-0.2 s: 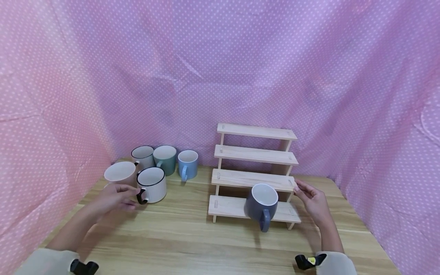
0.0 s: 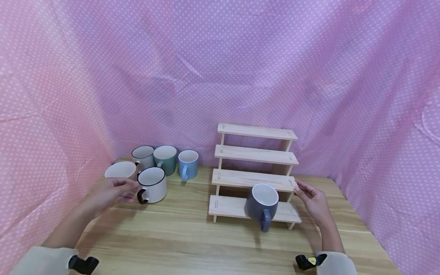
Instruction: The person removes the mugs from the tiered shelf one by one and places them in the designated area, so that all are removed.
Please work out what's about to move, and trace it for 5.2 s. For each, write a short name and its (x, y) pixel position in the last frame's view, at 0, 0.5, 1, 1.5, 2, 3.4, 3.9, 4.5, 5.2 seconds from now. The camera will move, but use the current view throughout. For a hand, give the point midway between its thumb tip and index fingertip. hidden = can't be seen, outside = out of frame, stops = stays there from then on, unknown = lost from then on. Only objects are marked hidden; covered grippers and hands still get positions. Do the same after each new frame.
left hand: (135, 188) (157, 184) (183, 190) (205, 203) (228, 218) (269, 235) (261, 228) (248, 216) (240, 210)

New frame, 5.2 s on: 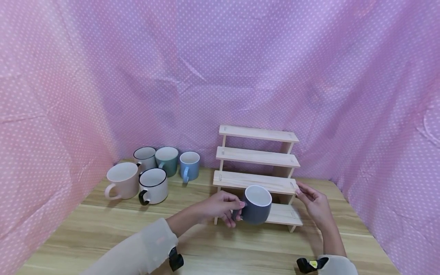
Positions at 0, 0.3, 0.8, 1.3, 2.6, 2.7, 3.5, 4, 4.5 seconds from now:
dark gray mug with white interior: (256, 205) (254, 205) (240, 202) (218, 198) (190, 190) (189, 190) (183, 190) stops
left hand: (242, 212) (238, 212) (223, 210) (199, 208) (177, 203) (177, 203) (172, 203) stops

